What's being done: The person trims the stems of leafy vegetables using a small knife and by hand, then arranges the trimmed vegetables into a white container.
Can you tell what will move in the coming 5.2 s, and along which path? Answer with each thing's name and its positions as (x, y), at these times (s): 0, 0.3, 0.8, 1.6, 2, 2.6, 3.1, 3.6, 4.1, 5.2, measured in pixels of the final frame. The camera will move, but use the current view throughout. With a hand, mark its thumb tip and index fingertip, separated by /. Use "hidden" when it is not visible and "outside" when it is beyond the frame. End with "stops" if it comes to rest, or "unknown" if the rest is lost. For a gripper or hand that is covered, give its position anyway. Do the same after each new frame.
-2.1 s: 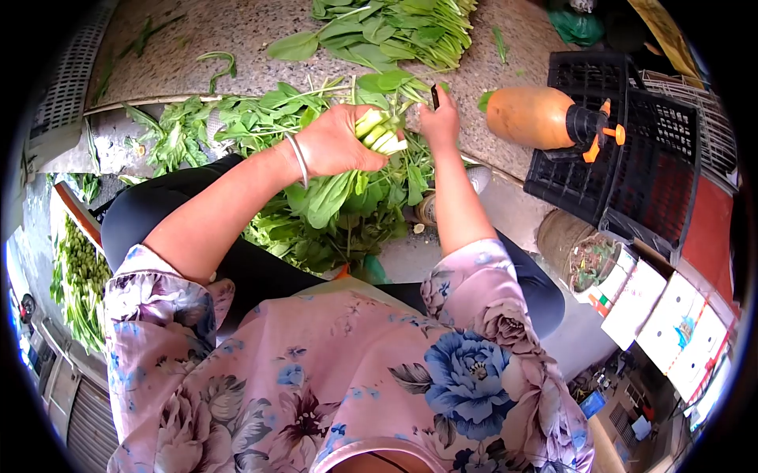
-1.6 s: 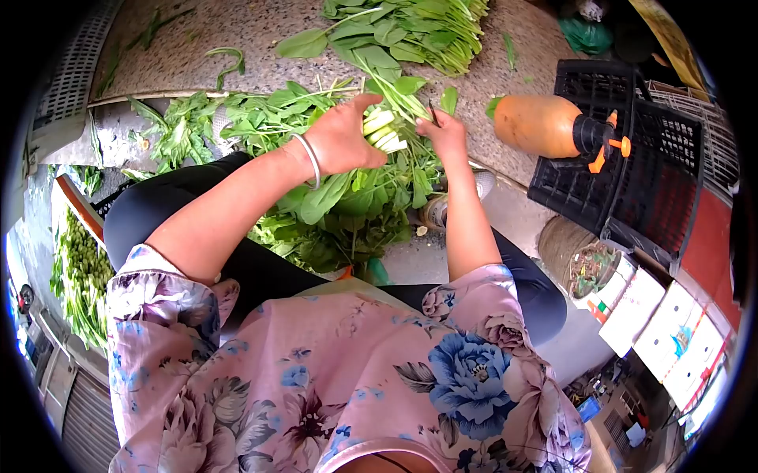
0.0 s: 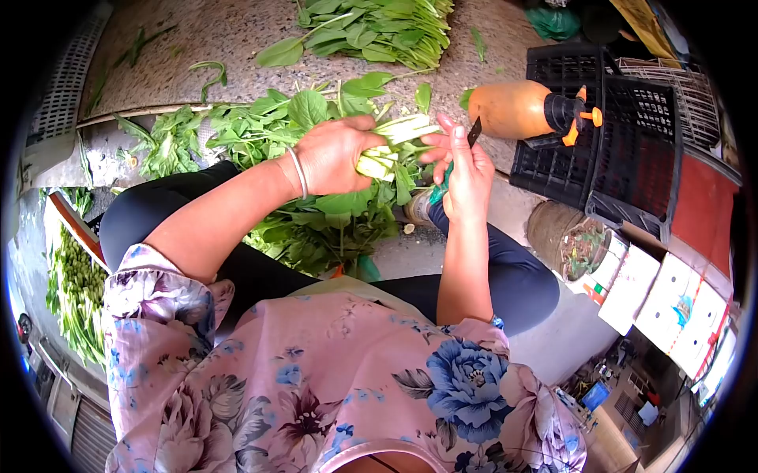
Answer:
bunch of leafy greens: (355, 140) (355, 138) (355, 141) (346, 183) (342, 176) (342, 177) (341, 178) (342, 181) (339, 176) (340, 183)
small knife with green handle: (462, 154) (429, 169) (422, 176) (434, 199) (431, 184) (424, 184) (419, 196) (414, 204) hidden (434, 171)
left hand: (369, 175)/(382, 156) (367, 167)/(380, 144) (369, 171)/(381, 151) (358, 208)/(375, 186) (365, 195)/(379, 169) (360, 198)/(388, 170) (362, 200)/(376, 177) (357, 205)/(373, 182) (360, 193)/(373, 167) (351, 215)/(371, 193)
right hand: (461, 125)/(440, 121) (442, 145)/(421, 129) (433, 143)/(421, 123) (438, 158)/(413, 144) (443, 152)/(432, 163) (434, 159)/(411, 139) (424, 155)/(409, 142) (440, 157)/(413, 132) (415, 152)/(413, 131) (444, 140)/(423, 144)

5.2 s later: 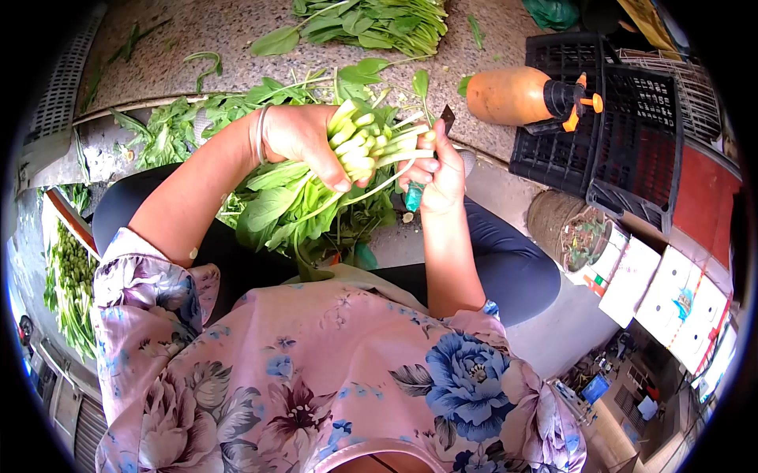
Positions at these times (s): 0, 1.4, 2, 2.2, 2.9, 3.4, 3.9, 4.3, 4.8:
bunch of leafy greens: (334, 166) (342, 150) (336, 145) (330, 113) (338, 146) (333, 133) (323, 129) (337, 158) (302, 124)
small knife with green handle: (431, 154) (425, 143) (433, 142) (477, 159) (422, 109) (421, 120) (492, 131) (411, 92) (470, 112)
left hand: (344, 196)/(365, 175) (366, 158)/(385, 133) (365, 140)/(382, 111) (356, 87)/(370, 66) (362, 142)/(382, 113) (356, 124)/(366, 95) (354, 116)/(365, 92) (356, 158)/(374, 134) (323, 68)/(333, 60)
right hand: (441, 122)/(419, 126) (405, 115)/(398, 109) (414, 110)/(415, 117) (476, 126)/(473, 134) (398, 80)/(391, 84) (407, 88)/(393, 90) (496, 101)/(482, 108) (378, 84)/(366, 86) (440, 97)/(436, 103)

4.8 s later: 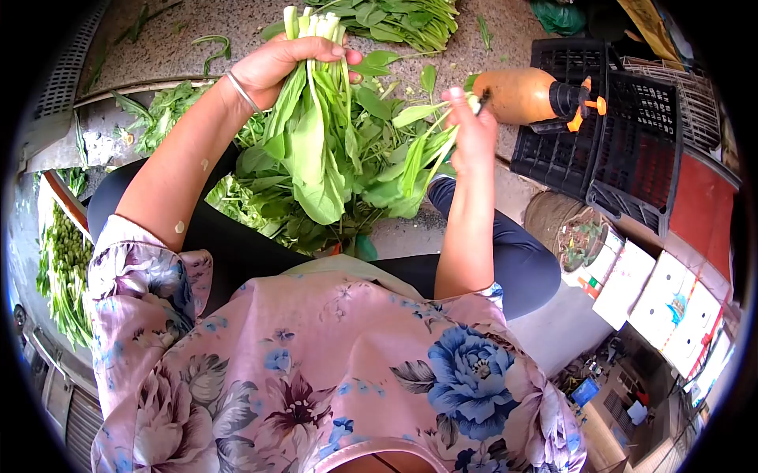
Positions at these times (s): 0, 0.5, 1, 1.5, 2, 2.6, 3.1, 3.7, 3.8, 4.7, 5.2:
bunch of leafy greens: (315, 106) (337, 118) (321, 128) (320, 132) (315, 110) (318, 130) (320, 114) (325, 123) (324, 123) (329, 139) (308, 97)
small knife with green handle: (480, 106) (417, 72) (393, 54) (387, 71) (417, 79) (418, 78) (434, 97) (455, 127) (448, 131) (514, 175) hidden
single green leaf with stalk: hidden hidden hidden hidden hidden hidden (354, 118) (416, 128) (411, 135) (550, 147) hidden
left hand: (341, 51)/(351, 45) (371, 96)/(379, 77) (356, 81)/(369, 74) (359, 110)/(364, 96) (345, 129)/(351, 100) (358, 108)/(361, 94) (347, 49)/(350, 50) (366, 95)/(366, 83) (368, 87)/(368, 78) (361, 149)/(373, 126) (344, 128)/(359, 117)
right hand: (452, 90)/(446, 96) (372, 65)/(380, 64) (357, 36)/(366, 38) (365, 57)/(373, 58) (452, 11)/(436, 8) (448, 5)/(437, 5) (357, 122)/(368, 118) (428, 121)/(433, 120) (422, 124)/(425, 122) (568, 153)/(554, 145) (385, 131)/(398, 106)

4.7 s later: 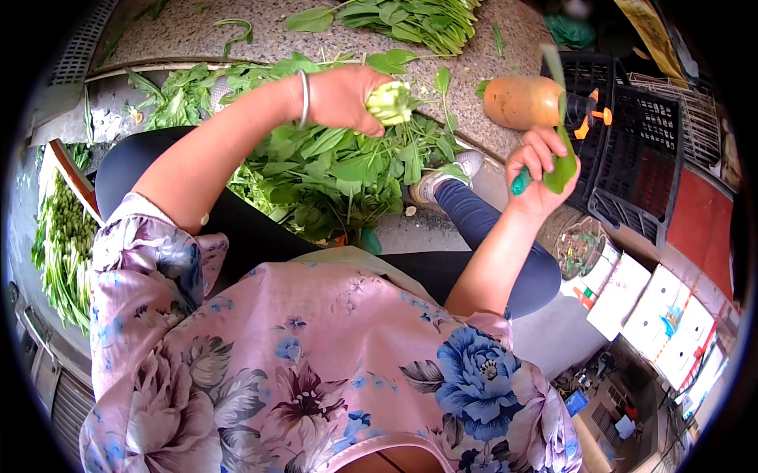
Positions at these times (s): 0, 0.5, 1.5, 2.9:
bunch of leafy greens: (353, 124) (334, 83) (358, 125) (33, 321)
left hand: (384, 137)/(397, 116) (366, 116)/(382, 107) (387, 135)/(411, 62) unknown
right hand: (577, 154)/(564, 146) (408, 121)/(420, 100) (376, 91)/(401, 91) (390, 26)/(389, 35)

